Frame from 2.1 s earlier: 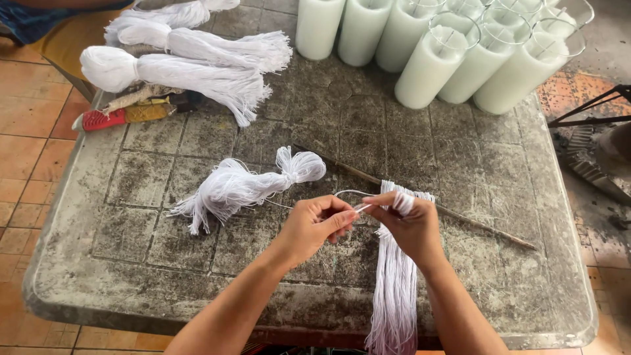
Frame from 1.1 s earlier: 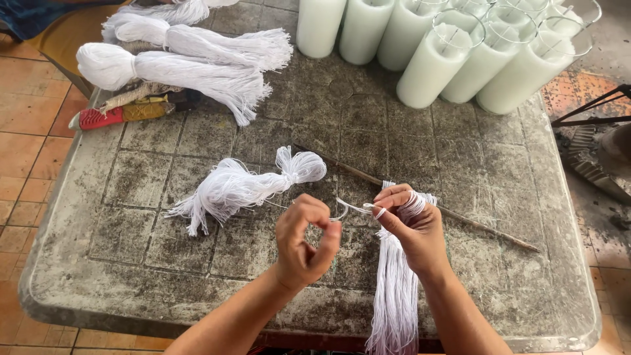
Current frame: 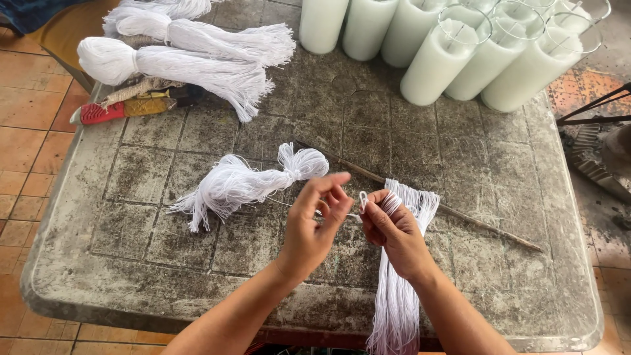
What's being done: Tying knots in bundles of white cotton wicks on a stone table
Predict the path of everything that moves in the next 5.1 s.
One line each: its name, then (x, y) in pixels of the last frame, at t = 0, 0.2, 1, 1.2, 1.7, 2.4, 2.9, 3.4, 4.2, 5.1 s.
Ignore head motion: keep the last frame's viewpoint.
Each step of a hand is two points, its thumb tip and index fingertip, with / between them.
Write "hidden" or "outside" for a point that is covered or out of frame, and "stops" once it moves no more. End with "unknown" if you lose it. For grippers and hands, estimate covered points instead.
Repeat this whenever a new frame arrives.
tied bundle of white wicks: (248, 180) (248, 180) (248, 180) (248, 180) (248, 180) (248, 182) (302, 189) (316, 198) (256, 178) (265, 192)
bunch of looped white wicks: (391, 204) (390, 204) (396, 208) (391, 205) (384, 221) (416, 213) (424, 209) (416, 202) (433, 197) (377, 209)
single white wick: (361, 204) (358, 202) (351, 206) (362, 211) (351, 215) (340, 217) (349, 220) (358, 224) hidden hidden
single white wick: hidden hidden hidden hidden hidden hidden hidden hidden (375, 203) (358, 240)
left hand: (350, 200)/(350, 182) (352, 203)/(349, 186) (340, 199)/(341, 204) (361, 214)/(359, 218) (350, 199)/(336, 171) (288, 189)/(278, 157) (325, 198)/(329, 179) (338, 214)/(347, 193) (295, 173)/(290, 150) (346, 209)/(358, 195)
right hand: (371, 205)/(365, 208) (367, 207)/(363, 210) (355, 211)/(356, 207) (369, 212)/(356, 205) (389, 204)/(380, 225) (458, 185)/(452, 183) (389, 199)/(392, 186) (380, 195)/(384, 192) (400, 194)/(400, 205) (350, 224)/(345, 214)

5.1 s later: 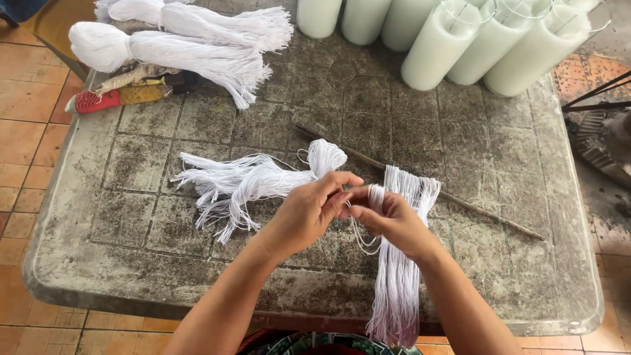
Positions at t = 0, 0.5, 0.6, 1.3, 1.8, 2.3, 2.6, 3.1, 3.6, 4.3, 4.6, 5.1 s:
bunch of looped white wicks: (377, 197) (372, 196) (373, 198) (405, 191) (379, 202) (383, 199) (376, 201) (373, 201) (405, 189) (396, 195) (381, 204) (483, 181)
single white wick: (357, 229) (356, 206) (351, 198) (359, 210) (348, 222) (349, 214) (348, 208) (345, 216) (366, 200) (358, 201) (356, 199) (397, 174)
left hand: (345, 198)/(357, 183) (353, 186)/(358, 197) (348, 179)/(353, 188) (362, 207)/(362, 208) (356, 193)/(354, 190) (350, 183)/(357, 167) (352, 186)/(352, 189) (351, 189)/(349, 192) (360, 198)/(364, 209) (357, 190)/(359, 184) (358, 192)/(356, 194) (343, 191)/(354, 202)
right hand: (349, 212)/(344, 203) (343, 209)/(342, 210) (341, 206)/(341, 206) (379, 183)/(371, 181) (339, 210)/(344, 211) (346, 207)/(348, 208) (337, 214)/(343, 214) (335, 213)/(342, 214) (365, 191)/(365, 192) (357, 203)/(361, 202) (350, 214)/(351, 210) (446, 156)/(446, 162)

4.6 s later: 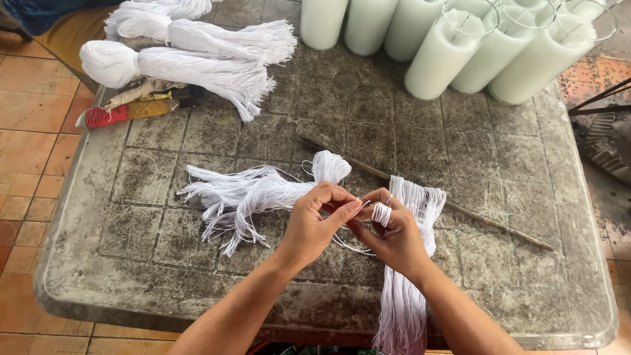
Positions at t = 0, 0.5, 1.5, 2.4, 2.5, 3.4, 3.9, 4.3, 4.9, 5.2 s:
bunch of looped white wicks: (382, 214) (484, 191) (412, 205) (428, 206) (423, 222) (427, 207) (400, 210) (396, 211) (390, 206) (388, 209)
single white wick: (357, 210) (397, 184) (374, 206) (396, 219) (394, 236) (369, 208) (376, 217) (365, 216) (366, 216) (361, 217)
left hand: (358, 203)/(356, 205) (343, 203)/(355, 213) (359, 214)/(362, 212) (390, 253)/(394, 257) (385, 237)/(390, 242) (361, 231)/(361, 237) (369, 221)/(367, 221) (351, 214)/(362, 211) (357, 211)/(357, 215) (346, 201)/(343, 197)
right hand: (351, 225)/(352, 221) (446, 166)/(447, 172) (372, 210)/(371, 204) (384, 199)/(383, 197) (378, 232)/(379, 228) (385, 204)/(387, 205) (367, 215)/(368, 213) (370, 212)/(367, 215) (373, 203)/(367, 213) (380, 207)/(367, 220)

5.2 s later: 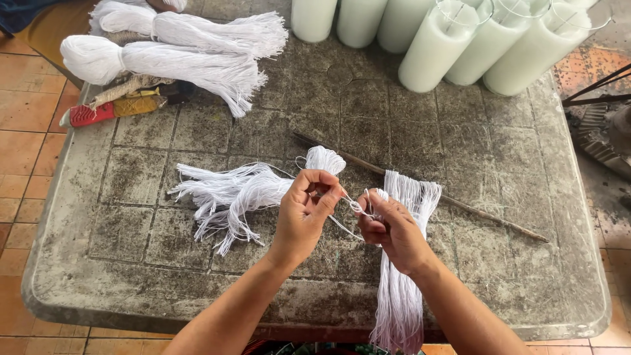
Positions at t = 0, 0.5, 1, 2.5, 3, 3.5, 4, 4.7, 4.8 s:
tied bundle of white wicks: (258, 189) (258, 189) (258, 189) (258, 189) (258, 189) (259, 185) (281, 183) (291, 188) (292, 189)
bunch of looped white wicks: (382, 197) (398, 197) (390, 202) (399, 210) (391, 208) (409, 218) (400, 199) (402, 185) (407, 187)
left hand: (339, 190)/(336, 185) (338, 198)/(336, 194) (355, 217)/(351, 211) (368, 216)/(360, 204) (368, 219)/(369, 237) (311, 167)/(306, 155) (327, 186)/(328, 159) (343, 196)/(346, 170) (339, 195)/(342, 169)
right hand: (373, 196)/(360, 209) (360, 191)/(359, 193) (373, 210)/(350, 204) (432, 184)/(411, 163) (439, 179)/(410, 162) (509, 176)/(503, 202) (377, 179)/(383, 172) (366, 186)/(369, 179) (369, 185)/(372, 179)

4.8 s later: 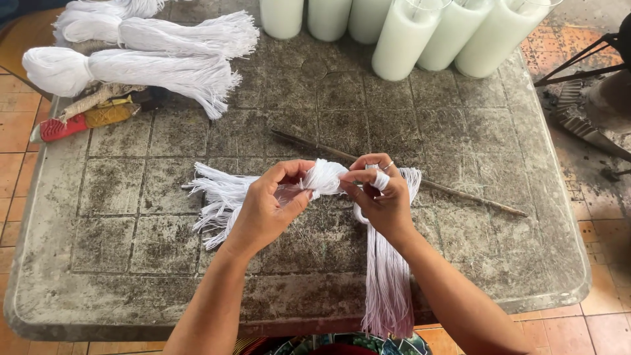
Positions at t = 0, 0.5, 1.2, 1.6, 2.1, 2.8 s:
tied bundle of white wicks: (266, 192) (266, 193) (214, 159) (243, 181) stops
bunch of looped white wicks: (379, 180) (377, 186) (378, 222) (382, 189) (357, 194) (355, 194)
single white wick: hidden hidden (331, 316) (337, 268) (322, 196) (330, 194)
left hand: (311, 194)/(312, 168) (308, 190)/(307, 166) (226, 150)/(214, 141) (331, 202)/(343, 174) (314, 192)/(320, 181) (329, 191)/(332, 194)
right hand: (341, 181)/(343, 176) (341, 189)/(341, 184) (391, 275)/(385, 278) (353, 188)/(349, 182) (326, 206)/(326, 208) (330, 203)/(324, 191)

